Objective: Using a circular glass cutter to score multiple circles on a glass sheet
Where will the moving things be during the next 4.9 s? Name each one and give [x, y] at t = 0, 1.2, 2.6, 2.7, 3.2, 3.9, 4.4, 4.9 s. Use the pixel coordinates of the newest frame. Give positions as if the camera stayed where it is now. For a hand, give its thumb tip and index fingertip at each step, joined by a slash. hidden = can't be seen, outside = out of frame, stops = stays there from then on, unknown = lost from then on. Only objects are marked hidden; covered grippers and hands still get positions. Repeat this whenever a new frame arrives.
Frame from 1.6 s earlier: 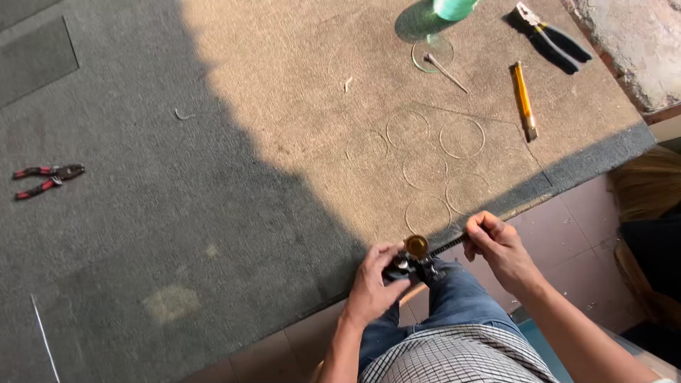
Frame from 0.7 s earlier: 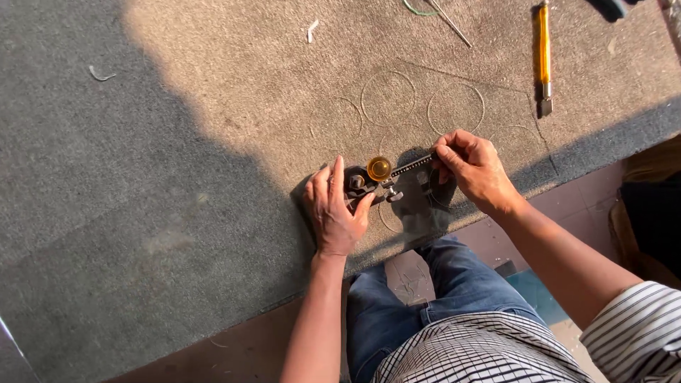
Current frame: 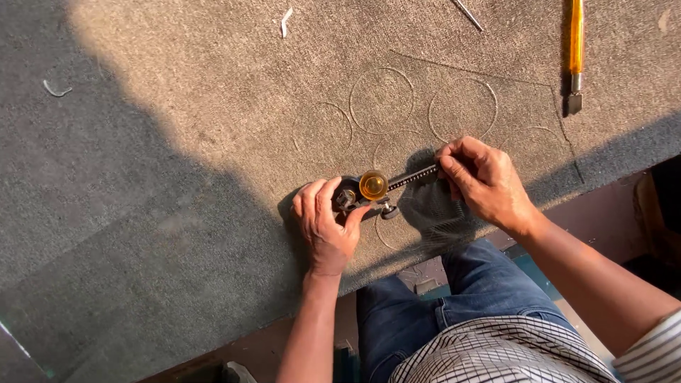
black circle glass cutter with orange knob: [376, 194] [375, 207] [390, 185] [392, 183] [393, 183] [384, 215] [362, 227] [370, 174]
left hand: [372, 205]/[337, 178] [343, 217]/[334, 198] [364, 203]/[344, 171] [367, 203]/[345, 171] [370, 203]/[346, 171] [359, 200]/[350, 173] [357, 204]/[339, 173] [360, 198]/[349, 194]
right hand: [439, 161]/[440, 167] [443, 190]/[444, 194] [454, 156]/[458, 153] [454, 155]/[459, 153] [452, 154]/[457, 155] [434, 253]/[435, 252] [412, 267]/[421, 272] [401, 107]/[394, 98]

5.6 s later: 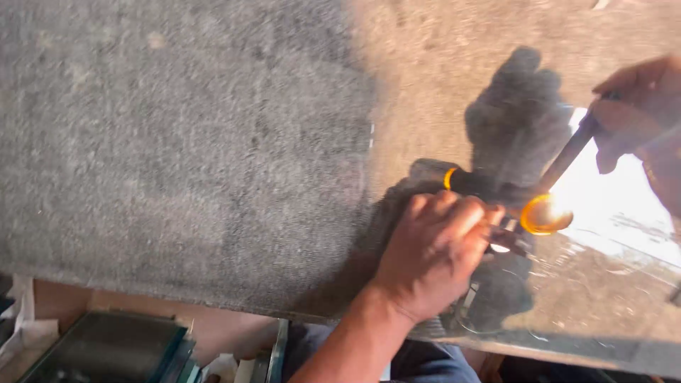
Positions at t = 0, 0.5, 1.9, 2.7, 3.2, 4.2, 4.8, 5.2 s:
black circle glass cutter with orange knob: [532, 211] [512, 258] hidden [536, 249] stops
thin swab stick: outside outside outside outside outside [514, 295] [489, 275] [434, 263]
right hand: [597, 106]/[608, 92] [566, 297]/[555, 300] unknown

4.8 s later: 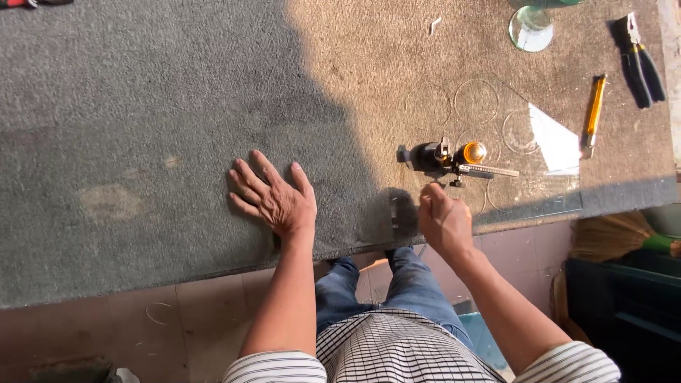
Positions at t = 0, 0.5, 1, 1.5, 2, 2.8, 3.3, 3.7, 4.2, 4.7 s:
black circle glass cutter with orange knob: [464, 163] [464, 163] [464, 163] [464, 163] [464, 163] [461, 165] [455, 169] [426, 177] [417, 178] [427, 162]
thin swab stick: [439, 183] [412, 192] [434, 179] [473, 122] [533, 119] [540, 61] stops
right hand: [426, 200]/[422, 203] [429, 214]/[428, 216] [420, 201]/[418, 202] [497, 141]/[492, 147] [544, 143]/[540, 151] [498, 165]/[501, 163] [486, 176]/[494, 180] [414, 212]/[424, 226] [407, 191]/[410, 160] [396, 190]/[388, 185]

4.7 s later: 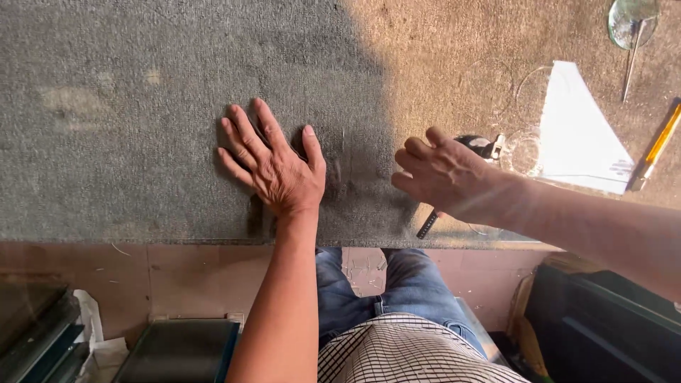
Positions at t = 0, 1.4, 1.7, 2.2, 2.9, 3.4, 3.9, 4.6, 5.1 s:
black circle glass cutter with orange knob: [468, 160] [502, 146] [503, 155] [501, 161] [501, 165] [472, 166] [484, 153] [353, 134] [344, 136]
yellow pen-style glass cutter: [660, 144] [660, 144] [660, 144] [660, 144] [660, 144] [660, 144] [646, 123] [510, 188] [494, 191]
left hand: [307, 127]/[255, 100] [306, 124]/[256, 99] [307, 122]/[258, 97] [308, 123]/[258, 97] [316, 128]/[272, 100] [475, 167]/[473, 139] [470, 175]/[470, 157] [357, 155]/[347, 147] [354, 151]/[347, 149]
right hand: [421, 182]/[413, 174] [531, 131]/[577, 103] [527, 152]/[572, 134] [522, 172]/[562, 155] [540, 157]/[569, 136] [464, 151]/[485, 143] [626, 133]/[641, 144] [498, 204]/[501, 200] [487, 205]/[491, 202]

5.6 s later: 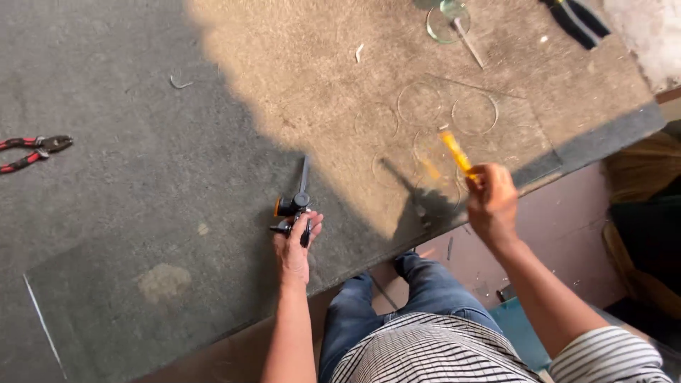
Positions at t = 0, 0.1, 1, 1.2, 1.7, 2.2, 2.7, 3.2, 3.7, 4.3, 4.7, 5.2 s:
black circle glass cutter with orange knob: [297, 206] [300, 205] [409, 233] [421, 254] [421, 217] stops
yellow pen-style glass cutter: [461, 161] [513, 131] [519, 75] stops
left hand: [310, 211]/[312, 212] [309, 214]/[312, 213] [413, 260]/[409, 240] [407, 281]/[408, 251] [406, 230]/[394, 196] [406, 230]/[392, 201] [413, 223]/[391, 200] [414, 223]/[389, 199] [412, 224]/[389, 196] [412, 215]/[392, 202] [402, 214]/[392, 202] [407, 224]/[395, 191]
right hand: [473, 174]/[475, 172] [519, 153]/[517, 151] [454, 201]/[448, 206] [466, 228]/[468, 236] [467, 198]/[469, 204] [461, 194]/[467, 195] [456, 189]/[462, 186] [458, 189]/[464, 185] [459, 191]/[465, 186] [475, 193]/[473, 189] [470, 192]/[467, 191] [472, 188]/[466, 188]

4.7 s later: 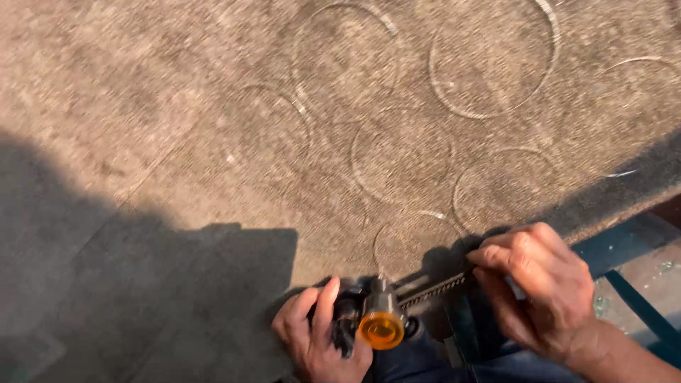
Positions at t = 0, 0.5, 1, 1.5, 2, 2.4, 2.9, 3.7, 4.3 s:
black circle glass cutter with orange knob: [381, 314] [385, 306] [384, 327] [352, 354] [361, 328] [369, 303] [382, 284] [377, 290] [332, 318]
left hand: [349, 313]/[334, 283] [354, 347]/[324, 287] [343, 325]/[338, 288] [357, 329]/[338, 283] [343, 303]/[337, 271] [363, 328]/[334, 284] [358, 320]/[319, 290] [353, 308]/[325, 283] [348, 299]/[331, 284]
right hand: [475, 268]/[471, 259] [482, 245]/[471, 243] [460, 354]/[455, 356] outside outside [442, 243]/[442, 229] [446, 228]/[443, 222] [436, 262]/[440, 256] [320, 360]/[321, 340]

